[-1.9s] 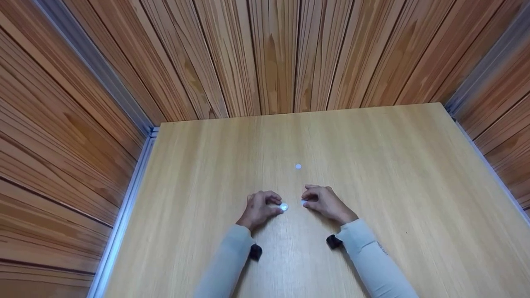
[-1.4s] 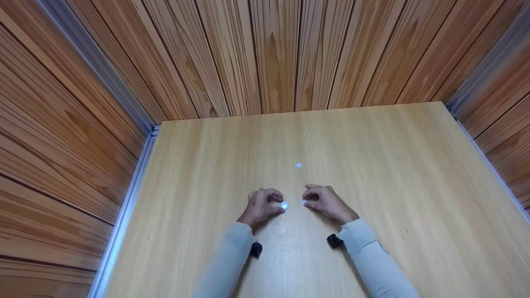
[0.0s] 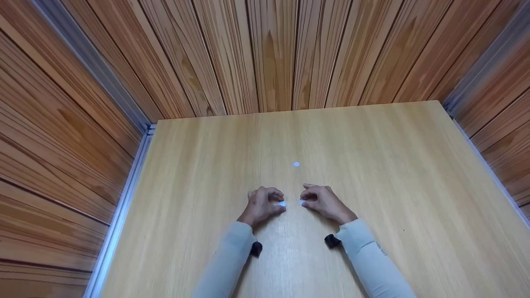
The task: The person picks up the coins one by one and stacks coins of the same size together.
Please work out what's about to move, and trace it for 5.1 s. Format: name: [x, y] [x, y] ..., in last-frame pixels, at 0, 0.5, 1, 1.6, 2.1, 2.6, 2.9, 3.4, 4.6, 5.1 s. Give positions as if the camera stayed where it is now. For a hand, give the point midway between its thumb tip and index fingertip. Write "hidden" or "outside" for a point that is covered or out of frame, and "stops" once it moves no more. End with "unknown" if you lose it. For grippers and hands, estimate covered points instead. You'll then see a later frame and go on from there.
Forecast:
left hand: [289, 203] [296, 202] [301, 202] [305, 203] stops
right hand: [305, 201] [305, 202] [306, 203] [307, 204] [306, 204] [307, 203] [309, 200] [312, 190] [303, 165] [302, 161]

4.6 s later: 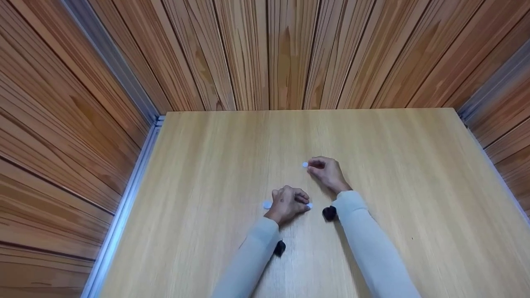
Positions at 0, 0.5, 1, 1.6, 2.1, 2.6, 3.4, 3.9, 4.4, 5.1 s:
small silver coin: [305, 165] [305, 165] [305, 165] [305, 166] [306, 166] [306, 167] [310, 172] [313, 180] [316, 185] [317, 187]
right hand: [312, 166] [311, 162] [308, 163] [308, 164] [308, 165] [309, 165] [312, 172] [315, 179] [317, 184] [320, 184]

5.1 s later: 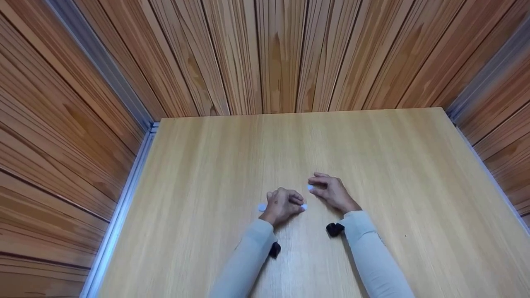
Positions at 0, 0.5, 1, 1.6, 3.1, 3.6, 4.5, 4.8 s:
small silver coin: [311, 188] [310, 189] [312, 191] [312, 191] [308, 205] stops
right hand: [313, 185] [313, 187] [314, 188] [315, 189] [313, 204] stops

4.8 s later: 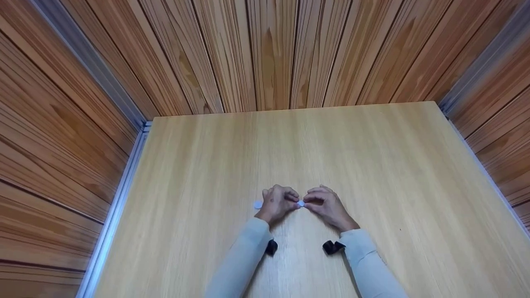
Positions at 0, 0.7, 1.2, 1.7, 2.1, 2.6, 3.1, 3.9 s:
left hand: [304, 202] [302, 202] [302, 202] [302, 202] [301, 203] [300, 202] [291, 198] [272, 192]

